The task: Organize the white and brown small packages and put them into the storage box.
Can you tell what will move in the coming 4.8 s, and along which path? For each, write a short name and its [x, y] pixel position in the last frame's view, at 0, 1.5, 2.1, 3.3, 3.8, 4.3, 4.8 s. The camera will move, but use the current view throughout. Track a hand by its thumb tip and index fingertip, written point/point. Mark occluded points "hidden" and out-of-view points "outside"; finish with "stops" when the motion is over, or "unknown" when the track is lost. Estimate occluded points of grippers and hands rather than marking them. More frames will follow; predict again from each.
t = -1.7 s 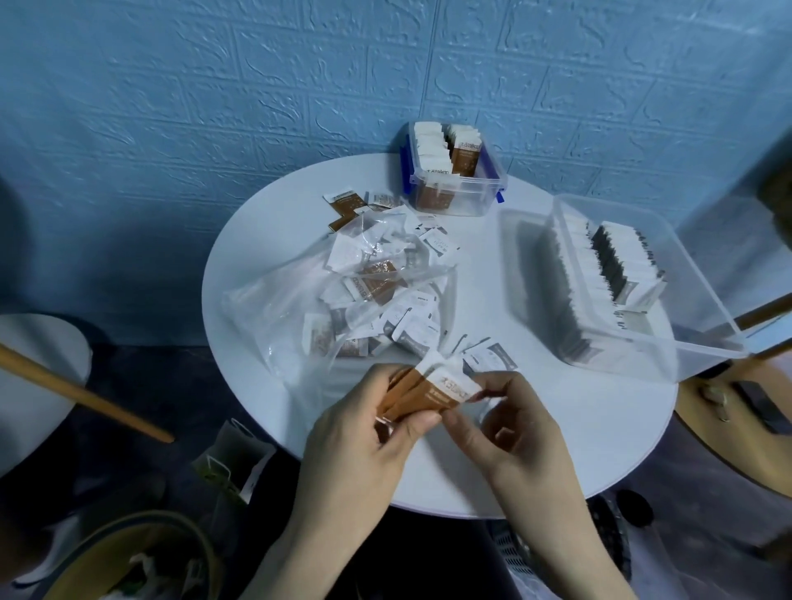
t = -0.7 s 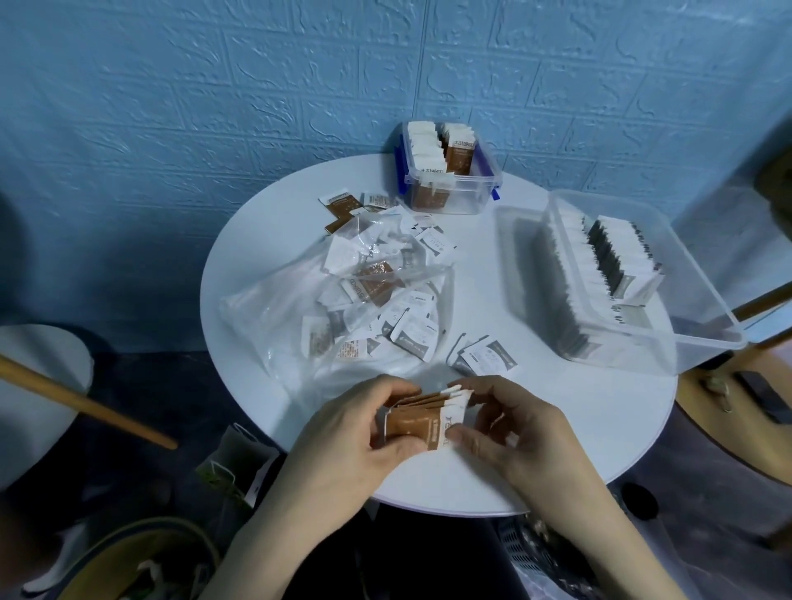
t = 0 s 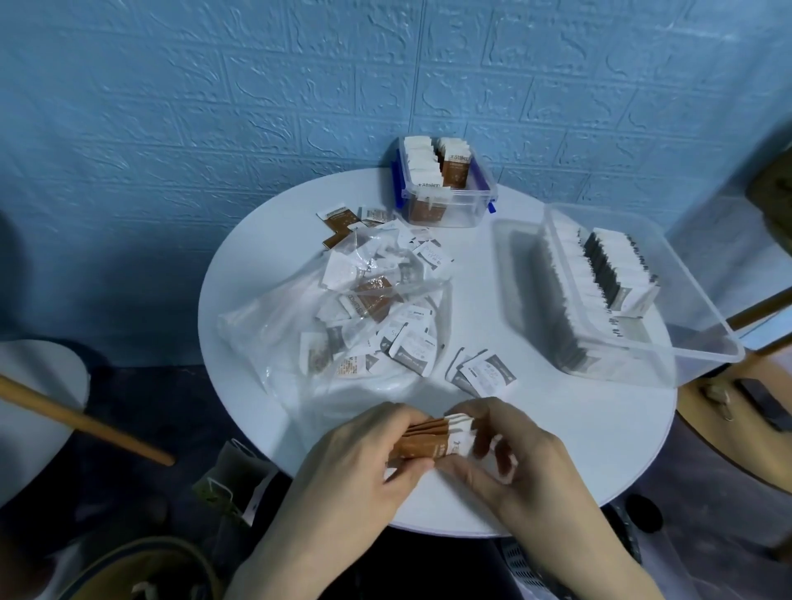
stack of brown sugar packets: [433, 439] [458, 172] stops
clear plastic bag: [328, 327] [328, 327] [328, 327] [377, 312] [390, 282] [330, 334] [319, 307]
left hand: [435, 461]/[436, 427] [424, 205]/[427, 167] [423, 209]/[426, 168] [352, 239]/[361, 229] [320, 257]/[316, 255] [250, 305]/[230, 285] [279, 341]/[295, 313]
right hand: [440, 461]/[445, 426] [459, 158]/[459, 154] [471, 161]/[463, 143] [444, 217]/[440, 231] [475, 189]/[459, 195] [449, 345]/[439, 333] [319, 396]/[331, 341]

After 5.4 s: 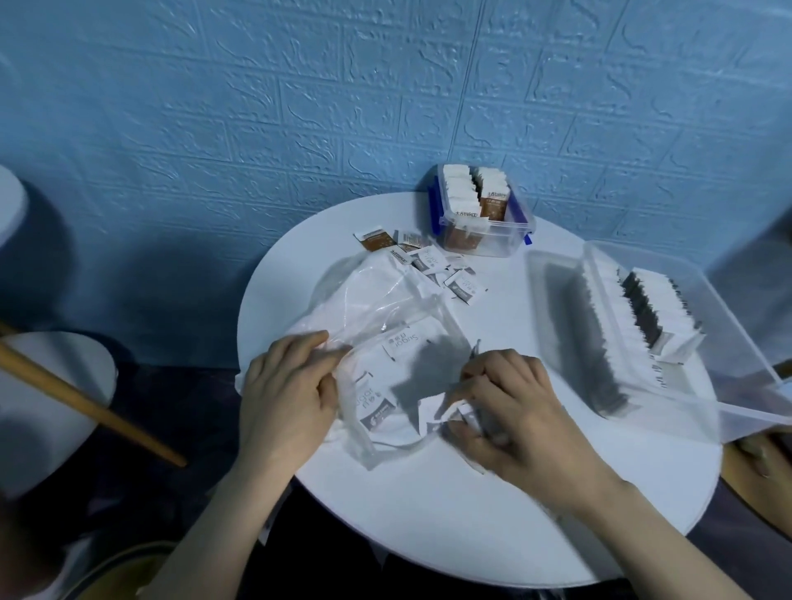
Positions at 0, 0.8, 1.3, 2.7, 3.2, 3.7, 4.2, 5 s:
stack of white sugar packets: hidden hidden hidden [457, 436] [475, 477] [479, 482] [508, 506] [500, 528]
left hand: [323, 374]/[342, 355] [326, 372]/[343, 352] [325, 371]/[343, 351] [452, 432]/[452, 426] [456, 461]/[469, 460] [449, 460]/[470, 458] [489, 489]/[486, 493] [527, 529]/[519, 469]
right hand: [451, 421]/[449, 401] [375, 356]/[387, 338] [399, 400]/[401, 394] [564, 485]/[573, 467] [522, 513]/[534, 524] [503, 510]/[531, 526] [534, 511]/[563, 524] [514, 528]/[525, 529]

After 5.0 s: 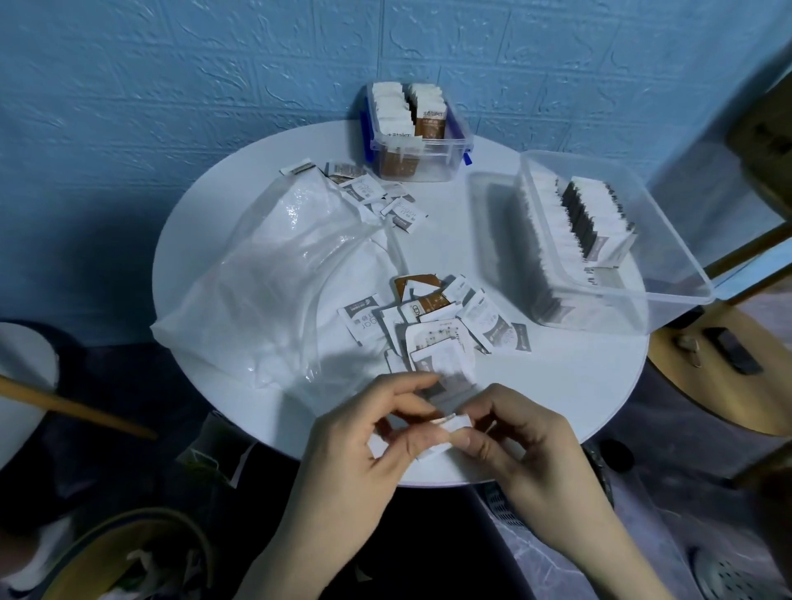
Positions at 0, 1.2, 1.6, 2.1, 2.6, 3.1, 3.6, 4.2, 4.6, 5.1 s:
stack of white sugar packets: [433, 434] [442, 414] [449, 406] [442, 409] [448, 411] [455, 408] [456, 416] [454, 414] [454, 417] [456, 402]
white sugar packet: [489, 324] [489, 324] [490, 320] [492, 333] [486, 379] hidden hidden hidden hidden hidden
white sugar packet: [519, 336] [519, 336] [519, 336] [519, 336] [519, 336] [519, 336] [507, 341] [524, 349] [507, 363] [517, 360]
left hand: [458, 430]/[445, 377] [444, 430]/[433, 385] [443, 425]/[439, 388] [435, 421]/[429, 391] [440, 429]/[437, 392] [452, 428]/[452, 392] [462, 439]/[460, 393] [457, 436]/[462, 394] [456, 435]/[456, 391] [452, 428]/[461, 379]
right hand: [449, 433]/[460, 432] [474, 408]/[465, 410] [480, 337]/[493, 300] [492, 327]/[503, 330] [490, 390]/[514, 398] [503, 422]/[480, 400] [490, 362]/[501, 324] [530, 369]/[540, 362] [493, 411]/[493, 363] [506, 380]/[492, 316]

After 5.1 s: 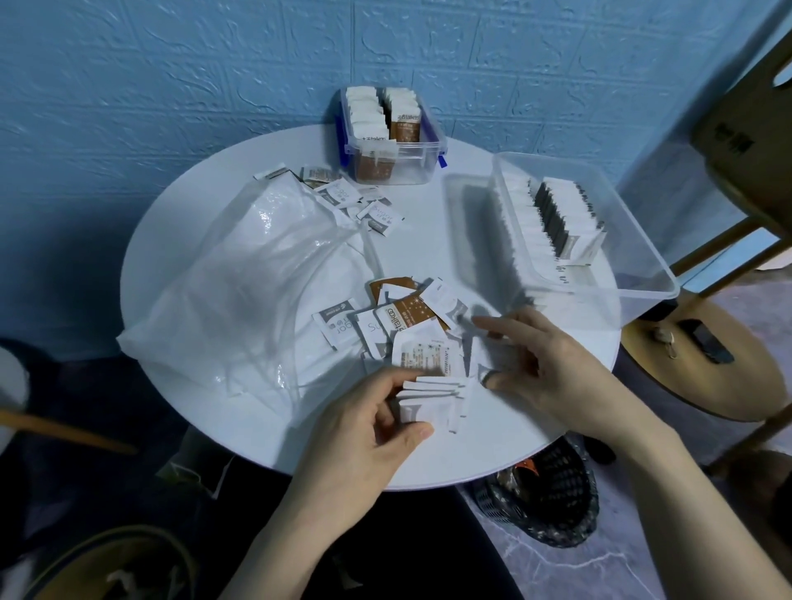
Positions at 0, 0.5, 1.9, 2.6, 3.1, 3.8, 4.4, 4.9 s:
stack of white sugar packets: [432, 403] [438, 408] [443, 415] [632, 264] [585, 243] [591, 242] [588, 255] [588, 255]
white sugar packet: [491, 359] [454, 383] hidden hidden hidden hidden hidden hidden
left hand: [430, 429]/[435, 381] [436, 433]/[433, 380] [428, 445]/[428, 408] [562, 327]/[552, 278] [554, 314]/[555, 268] [552, 318]/[556, 265] unknown
right hand: [483, 379]/[467, 316] [466, 385]/[464, 393] [428, 434]/[427, 397] [605, 289]/[606, 259] [573, 256]/[569, 240] [587, 261]/[597, 235] unknown

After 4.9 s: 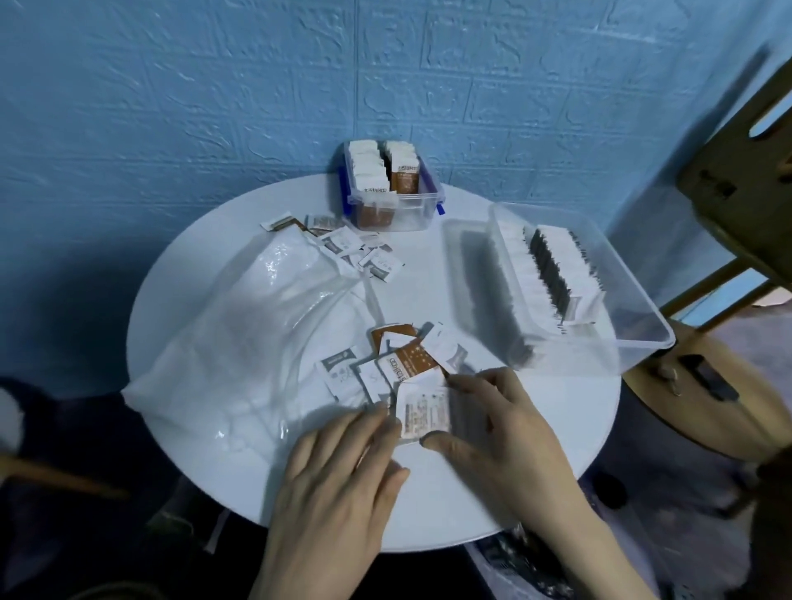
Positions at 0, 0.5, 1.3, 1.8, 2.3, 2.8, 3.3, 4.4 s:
stack of brown sugar packets: [423, 411] [432, 410] [377, 435] [371, 427] [375, 430] [376, 428] [374, 442] [237, 346]
brown sugar packet: [392, 334] [392, 334] [392, 334] [392, 334] [392, 334] [423, 298] [389, 452] hidden
left hand: [404, 467]/[397, 429] [426, 441]/[438, 428] [363, 420]/[378, 393] [364, 425]/[367, 392] [372, 428]/[368, 396] [384, 442]/[369, 390] [396, 454]/[377, 401] [245, 339]/[232, 320]
right hand: [421, 440]/[446, 375] [445, 426]/[463, 431] [426, 376]/[402, 339] [429, 366]/[436, 382] [418, 317]/[412, 306] [446, 273]/[454, 279] [408, 410]/[419, 418] [394, 365]/[376, 347]

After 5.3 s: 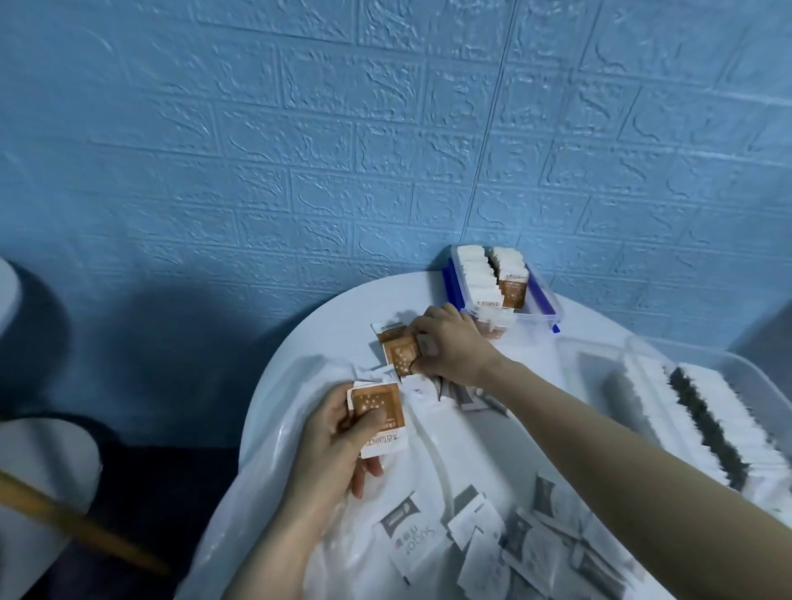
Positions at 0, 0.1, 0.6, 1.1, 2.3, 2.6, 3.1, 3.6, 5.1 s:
stack of brown sugar packets: [377, 418] [379, 418] [422, 421] [528, 562] outside outside outside outside outside
brown sugar packet: [402, 353] [408, 358] [478, 440] outside outside outside outside outside hidden
left hand: [381, 413]/[378, 393] [384, 412]/[381, 390] [425, 413]/[430, 401] [541, 571]/[540, 518] outside outside outside outside/[538, 588] outside
right hand: [413, 361]/[404, 328] [416, 358]/[415, 343] [482, 433]/[487, 419] [548, 567]/[550, 528] outside outside outside outside outside

